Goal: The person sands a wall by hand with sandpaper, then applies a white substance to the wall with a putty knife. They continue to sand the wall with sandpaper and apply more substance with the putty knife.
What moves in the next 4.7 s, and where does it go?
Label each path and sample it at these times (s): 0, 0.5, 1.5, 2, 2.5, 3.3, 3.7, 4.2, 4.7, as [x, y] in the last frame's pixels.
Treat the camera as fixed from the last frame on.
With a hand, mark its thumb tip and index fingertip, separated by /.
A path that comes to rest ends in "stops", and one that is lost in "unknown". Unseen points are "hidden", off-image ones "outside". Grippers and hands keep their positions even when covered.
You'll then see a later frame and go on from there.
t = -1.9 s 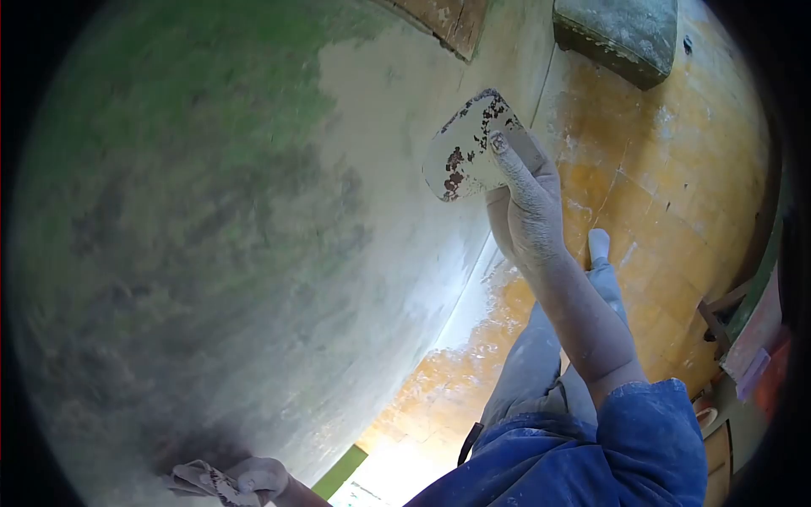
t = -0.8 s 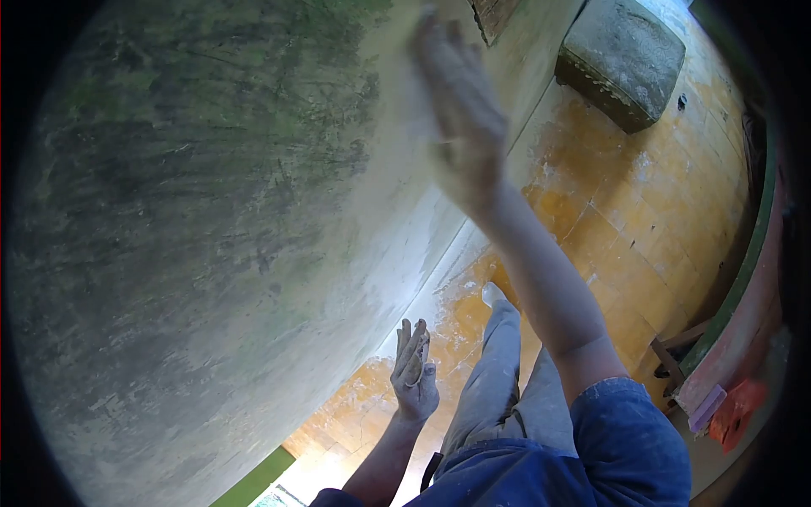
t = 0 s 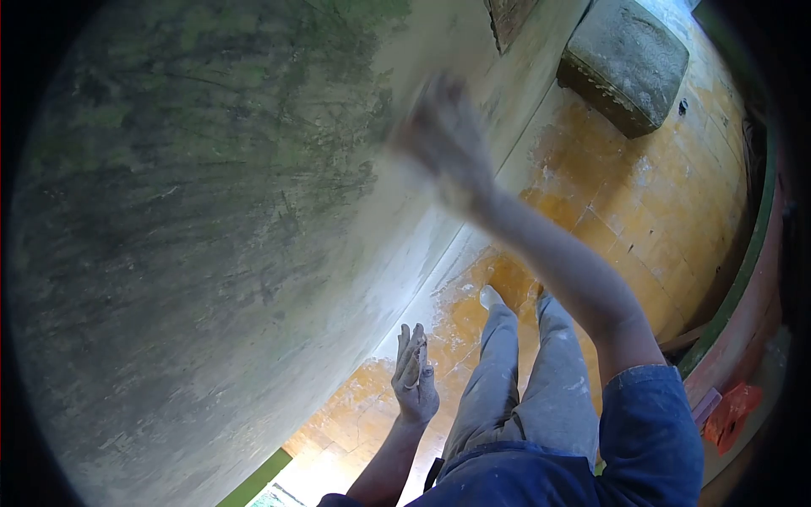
worn sandpaper piece with dark red patches: [412, 133] [381, 264] [405, 268] [425, 239] [436, 243] [541, 144] stops
folded dusty sandpaper piece: [414, 361] [419, 372] [405, 383] [392, 399] [387, 405] [437, 371] [496, 315] [520, 278] [507, 258]
left hand: [428, 363]/[423, 336] [430, 373]/[428, 347] [407, 402]/[402, 381] [388, 410]/[390, 393] [386, 419]/[376, 395] [426, 378]/[413, 352] [490, 306]/[478, 290] [526, 283]/[527, 272] [511, 261]/[509, 251]
right hand: [397, 162]/[383, 128] [395, 256]/[364, 264] [394, 289]/[403, 261] [413, 250]/[422, 231] [428, 240]/[427, 234] [523, 255]/[519, 249] [564, 226]/[561, 225] [564, 172]/[564, 169] [545, 141]/[541, 142]

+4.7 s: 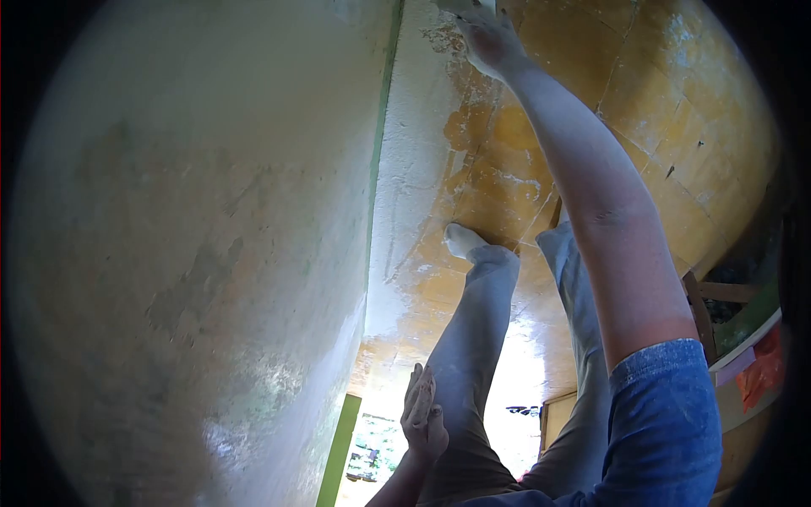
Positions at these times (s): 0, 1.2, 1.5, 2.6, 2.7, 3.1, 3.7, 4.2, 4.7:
worn sandpaper piece with dark red patches: [461, 8] [367, 470] [172, 449] [159, 455] [169, 419] [161, 403] [166, 400] [180, 423] [57, 398]
folded dusty sandpaper piece: [422, 399] outside outside outside outside outside outside outside outside
left hand: [432, 402]/[428, 373] outside outside outside stops
right hand: [461, 11]/[453, 14] outside unknown

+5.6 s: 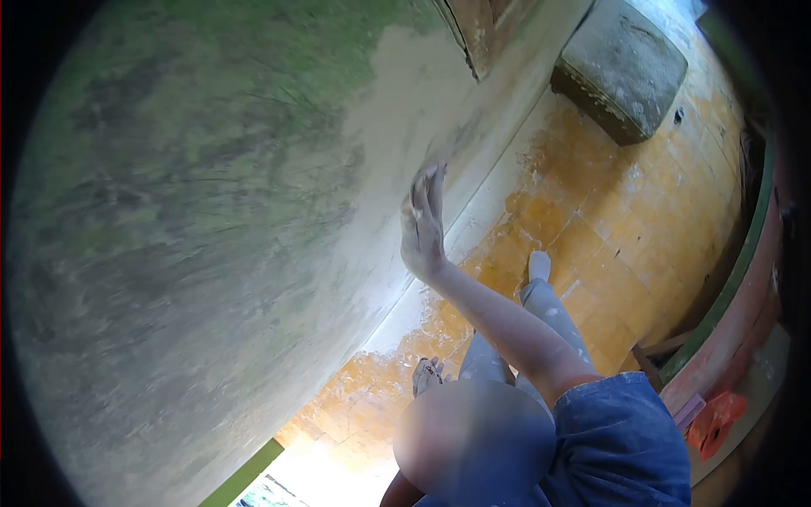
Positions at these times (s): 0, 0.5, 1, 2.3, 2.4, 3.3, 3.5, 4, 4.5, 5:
worn sandpaper piece with dark red patches: [421, 190] [384, 194] [427, 291] [460, 283] [455, 303] [492, 246] [512, 220] [529, 184] [523, 190] [527, 191]
folded dusty sandpaper piece: [427, 375] [468, 391] [490, 421] [465, 319] [460, 322] [411, 287] [392, 287] [382, 294] stops
left hand: [425, 370]/[424, 358] [462, 386]/[464, 373] [476, 415]/[478, 406] [462, 323]/[464, 308] [454, 323]/[460, 308] [416, 285]/[413, 282] [397, 283]/[389, 285] [374, 297]/[379, 288] [382, 286]/[384, 275] [378, 296]/[374, 280]
right hand: [419, 191]/[438, 148] [375, 212]/[377, 156] [429, 298]/[419, 284] [451, 292]/[454, 287] [455, 312]/[452, 301] [498, 250]/[488, 239] [519, 223]/[507, 213] [537, 188]/[526, 179] [531, 194]/[523, 184] [534, 195]/[524, 186]

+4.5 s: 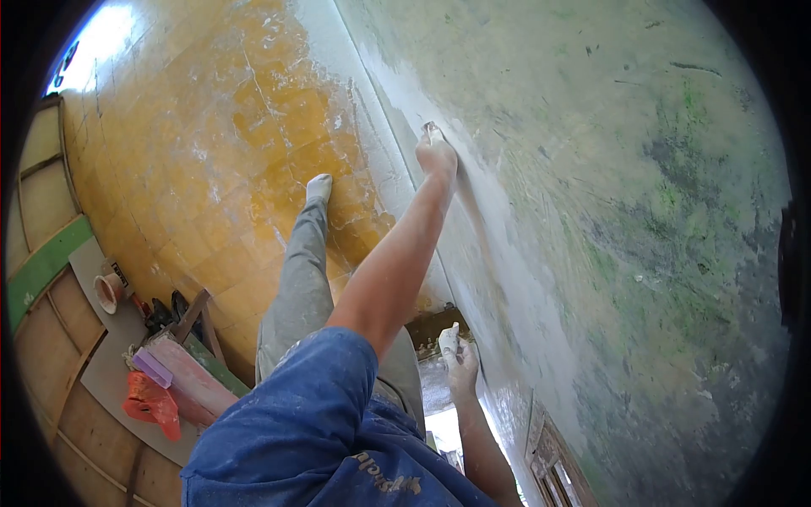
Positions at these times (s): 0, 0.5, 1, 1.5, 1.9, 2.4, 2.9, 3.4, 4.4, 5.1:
worn sandpaper piece with dark red patches: [449, 341] [444, 340] [450, 329] [427, 329] [434, 323] [434, 329] [429, 333] [434, 356] [463, 484] [514, 393]
folded dusty sandpaper piece: [435, 136] [441, 145] [463, 158] [391, 80] [424, 109] [431, 133] [422, 129] [544, 331] [420, 468] [348, 345]
left hand: [441, 139]/[445, 138] [438, 135]/[455, 137] [472, 163]/[462, 149] [391, 83]/[407, 84] [425, 114]/[422, 107] [439, 149]/[426, 122] [425, 130]/[425, 124] [545, 349]/[556, 310] [476, 463]/[480, 446] [404, 317]/[441, 293]
right hand: [445, 350]/[451, 340] [441, 347]/[447, 336] [437, 326]/[441, 316] [424, 334]/[429, 328] [429, 324]/[434, 321] [428, 325]/[432, 320] [426, 338]/[428, 333] [463, 367]/[470, 356] [478, 488]/[494, 460] [531, 393]/[536, 386]

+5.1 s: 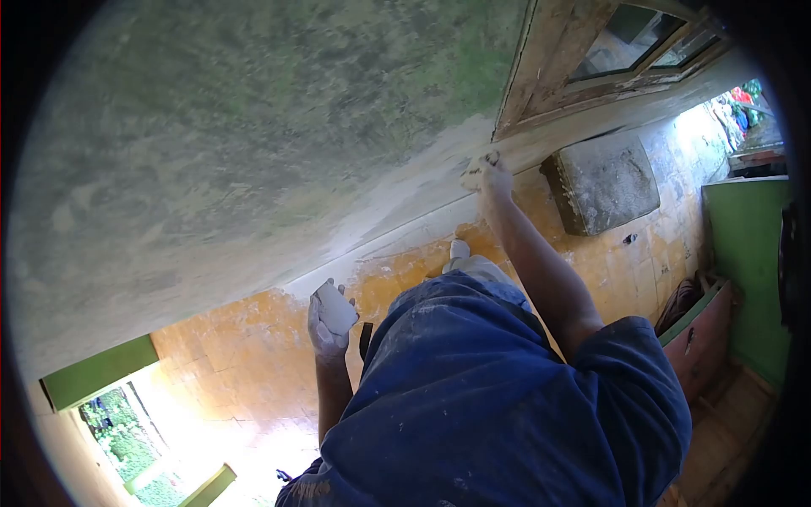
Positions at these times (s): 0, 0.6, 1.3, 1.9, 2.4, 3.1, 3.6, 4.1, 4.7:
worn sandpaper piece with dark red patches: [478, 172] [470, 159] [469, 155] [475, 157] [467, 134] [486, 125] [415, 151] [440, 143] [427, 141]
folded dusty sandpaper piece: [335, 308] [327, 296] [303, 288] [307, 277] [315, 272] [282, 271] [256, 285] [248, 293] [248, 288]
left hand: [312, 298]/[324, 281] [304, 286]/[318, 269] [282, 275]/[295, 259] [285, 263]/[301, 248] [293, 258]/[310, 243] [271, 259]/[295, 253] [246, 274]/[269, 269] [238, 284]/[261, 279] [234, 275]/[256, 268]
right hand: [474, 158]/[473, 150] [489, 138]/[481, 134] [486, 144]/[472, 142] [487, 147]/[474, 143] [480, 136]/[475, 130] [474, 116]/[504, 117] [438, 133]/[469, 128] [451, 130]/[479, 127] [444, 126]/[476, 125]

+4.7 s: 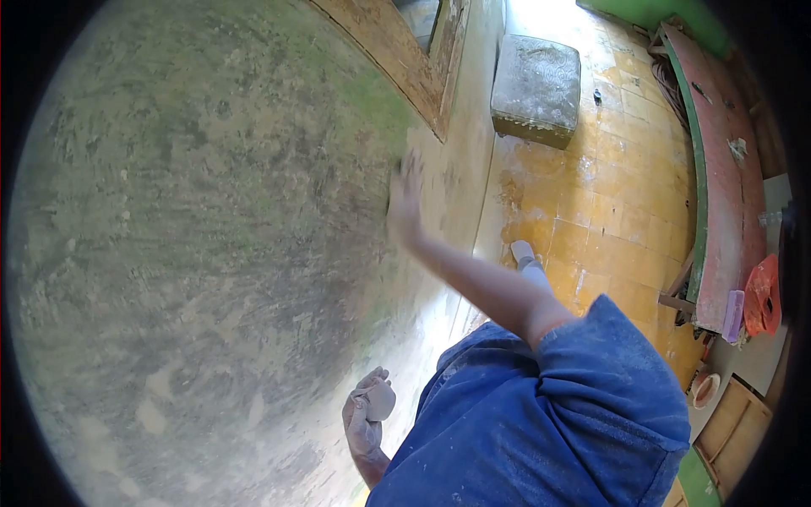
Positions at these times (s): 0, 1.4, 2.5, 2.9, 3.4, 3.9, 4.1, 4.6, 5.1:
worn sandpaper piece with dark red patches: [400, 184] [418, 198] [423, 227] [427, 214] [449, 175] [438, 192] [413, 228] [424, 186] [420, 178]
folded dusty sandpaper piece: [378, 401] [384, 374] [439, 359] [473, 349] [469, 354] [452, 379] [453, 377] [452, 377] [452, 367]
left hand: [357, 398]/[372, 380] [369, 372]/[384, 363] [434, 348]/[446, 345] [469, 341]/[478, 342] [470, 346]/[476, 345] [455, 373]/[461, 370] [454, 373]/[461, 369] [454, 371]/[463, 369] [455, 359]/[464, 361]
right hand: [398, 162]/[415, 141] [422, 181]/[433, 174] [420, 212]/[429, 209] [426, 213]/[437, 201] [443, 187]/[453, 174] [425, 205]/[439, 186] [398, 235]/[409, 206] [409, 208]/[421, 182] [405, 198]/[417, 170]

